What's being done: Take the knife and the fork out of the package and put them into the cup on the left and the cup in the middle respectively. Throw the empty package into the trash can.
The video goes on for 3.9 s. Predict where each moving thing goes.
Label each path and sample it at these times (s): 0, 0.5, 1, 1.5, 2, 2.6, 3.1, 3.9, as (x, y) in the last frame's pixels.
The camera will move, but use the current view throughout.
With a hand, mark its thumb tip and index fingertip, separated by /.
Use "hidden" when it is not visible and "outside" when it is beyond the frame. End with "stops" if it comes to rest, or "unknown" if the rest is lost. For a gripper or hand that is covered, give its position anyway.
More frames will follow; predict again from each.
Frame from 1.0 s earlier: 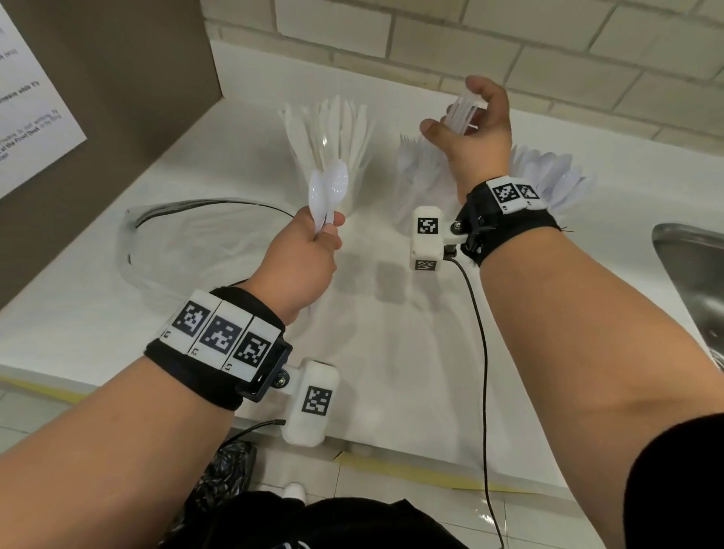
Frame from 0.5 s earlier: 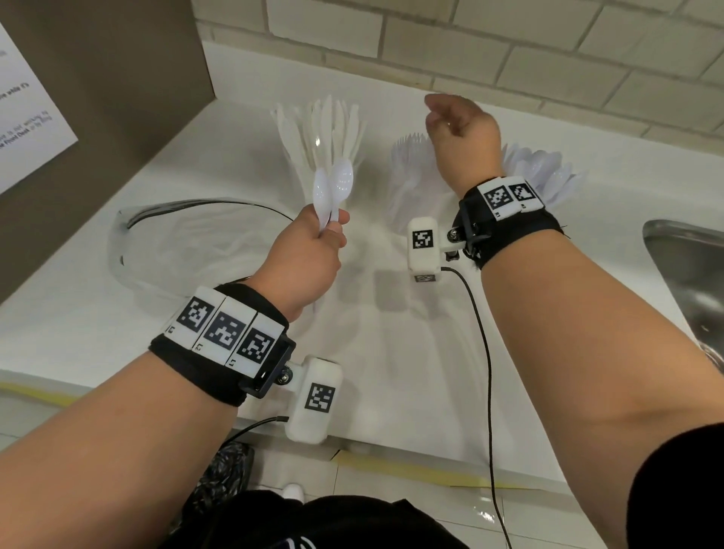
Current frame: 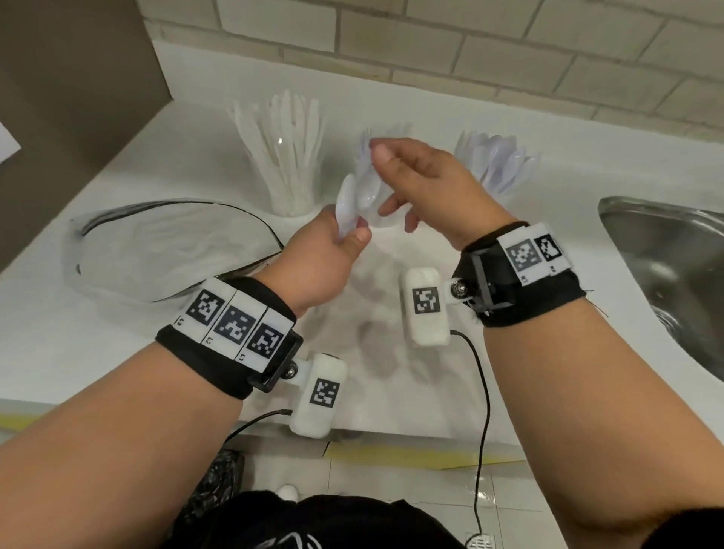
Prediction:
white plastic spoons: (354, 204) (398, 237) (553, 114) hidden hidden hidden hidden hidden
translucent plastic zip bag: (172, 254) (172, 254) (172, 254) (177, 256) (260, 246) (280, 254) (287, 262) (288, 259)
left hand: (368, 221)/(365, 224) (406, 259)/(390, 246) (297, 268)/(276, 235) (234, 296)/(226, 297) (253, 217)/(293, 229) (238, 216)/(258, 229) (213, 236)/(229, 217) (315, 274)/(277, 210)
right hand: (372, 150)/(368, 147) (420, 212)/(400, 202) (599, 70)/(578, 51) (493, 149)/(495, 114) (268, 299)/(276, 219) (314, 233)/(308, 217) (350, 258)/(333, 206) (299, 259)/(306, 225)

